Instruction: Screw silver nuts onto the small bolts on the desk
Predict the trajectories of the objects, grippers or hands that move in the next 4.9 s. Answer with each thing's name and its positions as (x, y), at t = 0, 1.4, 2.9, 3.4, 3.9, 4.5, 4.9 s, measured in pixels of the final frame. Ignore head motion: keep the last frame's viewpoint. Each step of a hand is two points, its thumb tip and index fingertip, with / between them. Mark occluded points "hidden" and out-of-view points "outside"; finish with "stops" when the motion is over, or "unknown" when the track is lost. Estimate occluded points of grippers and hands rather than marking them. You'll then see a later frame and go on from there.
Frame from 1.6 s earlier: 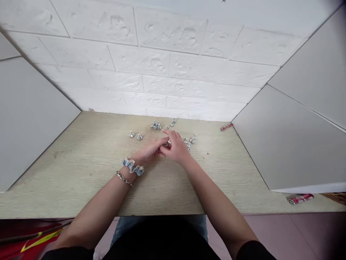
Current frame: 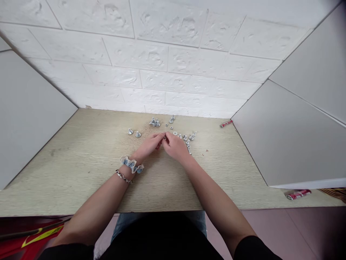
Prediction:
small silver bolt with washer and nut: (165, 138) (166, 141) hidden hidden hidden (156, 131) (157, 132)
right hand: (163, 139)/(163, 141) (163, 141)/(166, 143) (164, 142)/(167, 144) (163, 142)/(167, 142) (161, 143)/(158, 128) (159, 141)/(156, 144) (160, 142)/(158, 127)

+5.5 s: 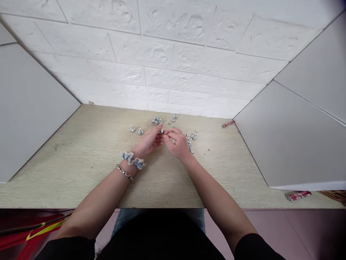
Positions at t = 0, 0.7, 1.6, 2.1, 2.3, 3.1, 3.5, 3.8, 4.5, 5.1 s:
left hand: (162, 123)/(164, 132) (163, 123)/(165, 133) (166, 129)/(170, 135) (166, 131)/(170, 137) (167, 131)/(170, 138) (166, 129)/(170, 136) (165, 127)/(168, 135) (169, 131)/(174, 134) (169, 129)/(170, 135) (166, 127)/(171, 132)
right hand: (166, 136)/(163, 141) (167, 135)/(163, 139) (161, 141)/(161, 137) (160, 146)/(160, 139) (161, 146)/(161, 139) (161, 143)/(158, 138) (168, 134)/(165, 130) (163, 134)/(160, 131) (167, 131)/(162, 131) (163, 138)/(162, 131)

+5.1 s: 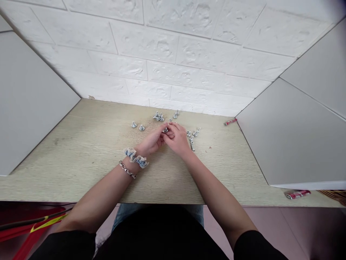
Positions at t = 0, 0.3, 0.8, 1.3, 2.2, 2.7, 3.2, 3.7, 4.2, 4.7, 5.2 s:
small silver bolt with washer and nut: (165, 130) (166, 130) (170, 135) (170, 135) (170, 135) (170, 135) (170, 134) (170, 135) (169, 136) (165, 142) (168, 137)
left hand: (167, 123)/(173, 128) (167, 124)/(172, 128) (172, 128)/(178, 133) (173, 128)/(176, 135) (174, 128)/(175, 135) (173, 129)/(176, 136) (170, 127)/(175, 132) (177, 135)/(175, 137) (175, 143)/(177, 141) (172, 151)/(172, 149) (177, 145)/(177, 144)
right hand: (164, 135)/(163, 127) (166, 134)/(164, 128) (165, 135)/(163, 133) (166, 135)/(163, 132) (166, 135)/(163, 130) (166, 137)/(163, 132) (166, 134)/(163, 129) (167, 137)/(164, 127) (163, 138)/(162, 129) (161, 144)/(157, 135) (162, 142)/(159, 133)

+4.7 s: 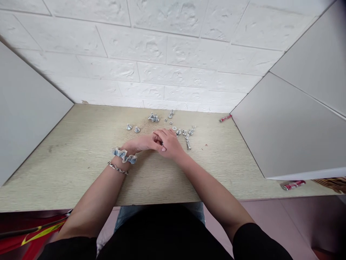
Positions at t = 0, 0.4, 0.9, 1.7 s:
small silver bolt with washer and nut: (161, 142) (163, 138) (167, 135) (161, 130)
left hand: (167, 151)/(168, 149) (172, 145)/(172, 144) (165, 127)/(163, 136) (163, 124)/(165, 128)
right hand: (157, 145)/(153, 136) (158, 143)/(155, 134) (159, 133)/(157, 131) (156, 138)/(157, 121)

